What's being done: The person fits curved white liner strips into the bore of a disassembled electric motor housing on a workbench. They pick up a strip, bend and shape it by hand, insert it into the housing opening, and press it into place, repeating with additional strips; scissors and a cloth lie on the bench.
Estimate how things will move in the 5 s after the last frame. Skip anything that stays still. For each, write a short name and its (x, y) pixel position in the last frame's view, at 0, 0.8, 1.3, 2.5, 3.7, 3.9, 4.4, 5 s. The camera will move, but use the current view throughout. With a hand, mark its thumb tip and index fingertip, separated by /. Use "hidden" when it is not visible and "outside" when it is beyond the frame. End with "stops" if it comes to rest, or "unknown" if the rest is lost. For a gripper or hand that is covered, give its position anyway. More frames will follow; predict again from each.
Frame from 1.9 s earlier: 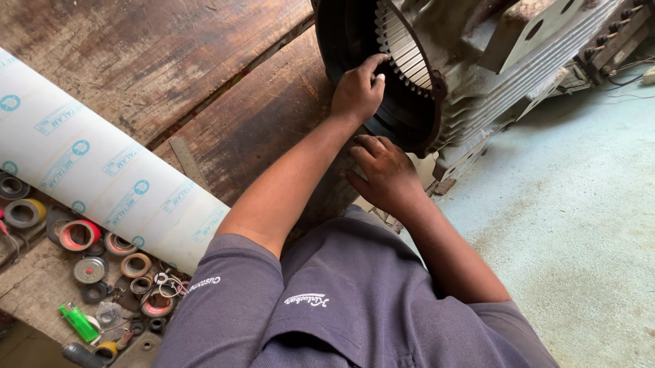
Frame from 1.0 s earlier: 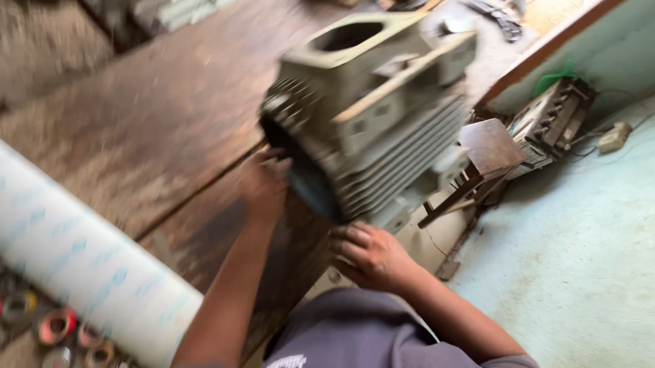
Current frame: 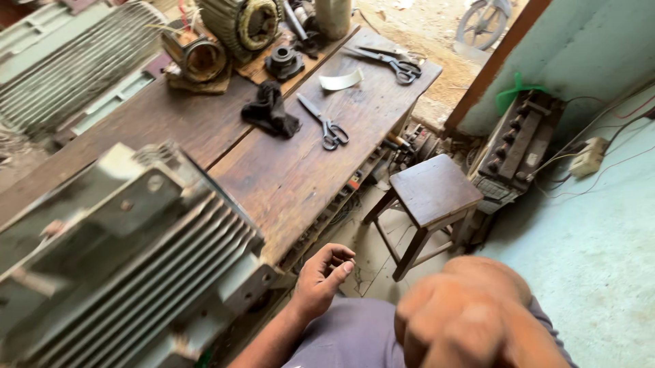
stack of curved white liner strips: (341, 82) (343, 87) (331, 94) (353, 75) stops
single white liner strip: hidden hidden hidden (326, 170) (347, 229) stops
left hand: (349, 266)/(350, 257) (336, 193)/(334, 191) (321, 177)/(319, 176) (315, 183)/(313, 179) (325, 243)/(321, 242) (324, 240)/(321, 238) (322, 245)/(317, 243) (322, 236)/(314, 233)
right hand: (466, 353)/(463, 342) (353, 96)/(354, 80) (342, 93)/(342, 84) (348, 168)/(331, 143) (348, 256)/(332, 240) (347, 255)/(332, 238) (342, 260)/(328, 246) (340, 255)/(327, 241)

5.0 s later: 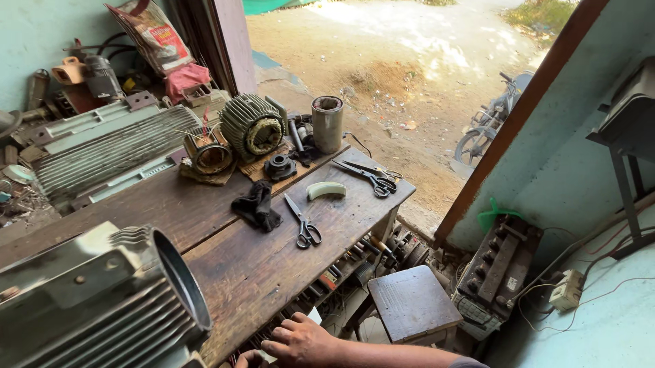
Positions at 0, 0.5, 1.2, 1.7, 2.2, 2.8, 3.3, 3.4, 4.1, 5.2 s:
single white liner strip: (291, 336) (295, 290) (299, 244) (299, 240) (301, 249) (302, 247) (308, 247) (305, 245) (309, 248) (312, 250)
left hand: (271, 339)/(266, 335) (275, 301)/(269, 299) (281, 256)/(274, 256) (278, 249)/(272, 248) (278, 256)/(270, 255) (285, 264)/(279, 262) (286, 260)/(278, 256) stops
right hand: (276, 364)/(265, 345) (287, 303)/(276, 291) (296, 254)/(287, 237) (293, 240)/(282, 232) (295, 252)/(283, 241) (298, 253)/(290, 241) (302, 249)/(293, 239) (301, 250)/(294, 236) (302, 252)/(295, 236) (304, 255)/(296, 240)

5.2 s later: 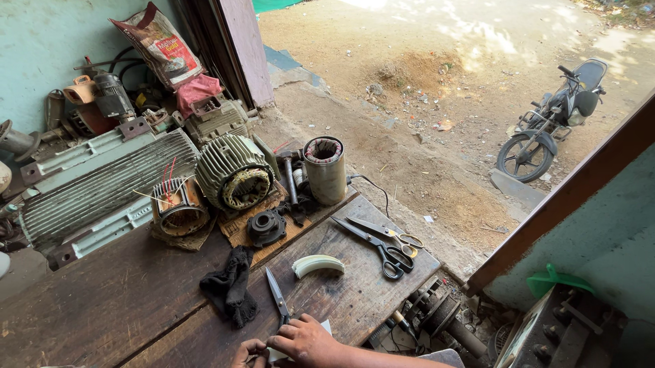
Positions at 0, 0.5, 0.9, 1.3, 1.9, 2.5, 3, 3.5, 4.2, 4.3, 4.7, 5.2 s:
single white liner strip: (297, 341) (277, 364) (261, 364) outside outside outside outside (267, 332) (260, 336) (256, 338) (249, 362) outside
left hand: (269, 344)/(263, 339) (259, 360)/(255, 357) (236, 365)/(228, 364) outside outside outside outside (250, 352)/(248, 350) (245, 358)/(242, 355) (244, 363)/(241, 360) outside outside
right hand: (278, 366)/(270, 342) outside/(268, 349) (283, 343)/(284, 334) outside outside outside outside (263, 359)/(245, 340) (256, 358)/(238, 340) (256, 361)/(237, 343) outside/(230, 360) outside

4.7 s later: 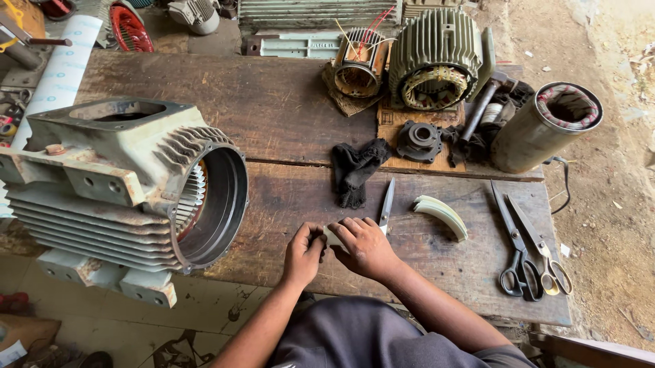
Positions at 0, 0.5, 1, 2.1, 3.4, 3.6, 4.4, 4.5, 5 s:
single white liner strip: (340, 237) (323, 244) (298, 233) (299, 273) (305, 257) (302, 252) (278, 250) stops
left hand: (323, 236)/(322, 235) (307, 237)/(305, 237) (286, 225)/(286, 221) (287, 264)/(286, 264) (293, 247)/(292, 243) (287, 244)/(287, 241) (267, 264)/(264, 247) (266, 262)/(263, 248) (255, 255)/(249, 245)
right hand: (335, 251)/(331, 226) (315, 258)/(314, 233) (286, 248)/(287, 224) (275, 287)/(275, 266) (292, 270)/(292, 248) (290, 264)/(288, 243) (272, 263)/(270, 245) (269, 263)/(267, 246) (260, 255)/(255, 244)

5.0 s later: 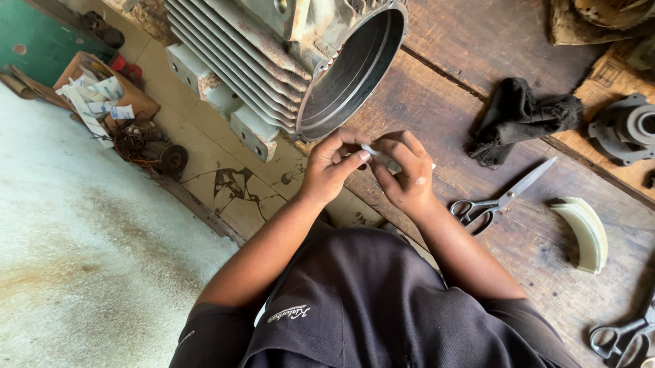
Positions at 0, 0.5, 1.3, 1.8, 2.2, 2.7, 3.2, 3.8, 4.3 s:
single white liner strip: (387, 159) (371, 103) (364, 115) hidden hidden hidden hidden (324, 81) (324, 79)
left hand: (363, 153)/(363, 140) (349, 160)/(351, 153) (346, 163)/(346, 157) (342, 162)/(343, 154) (342, 161)/(343, 155) stops
right hand: (372, 158)/(375, 145) (322, 80)/(322, 61) (318, 84)/(322, 75) (325, 97)/(328, 80) (322, 94)/(323, 82) (328, 96)/(330, 85) (327, 96)/(333, 89) (327, 92)/(331, 87) (321, 84)/(328, 72)

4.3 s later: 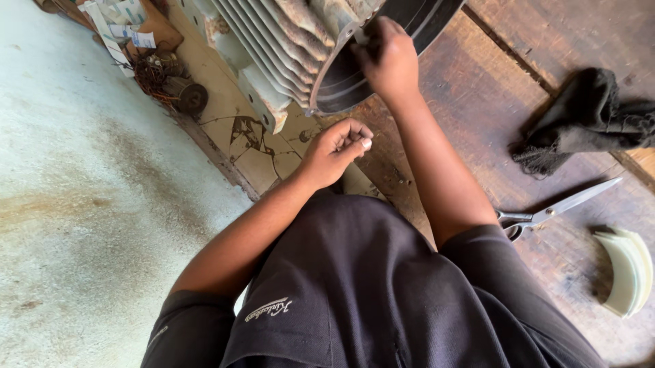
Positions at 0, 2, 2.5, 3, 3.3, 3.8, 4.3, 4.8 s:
left hand: (367, 143)/(368, 139) (377, 157)/(376, 153) (282, 163)/(289, 157) (176, 30)/(181, 31) outside outside (345, 42)/(347, 50) (346, 48)/(338, 56)

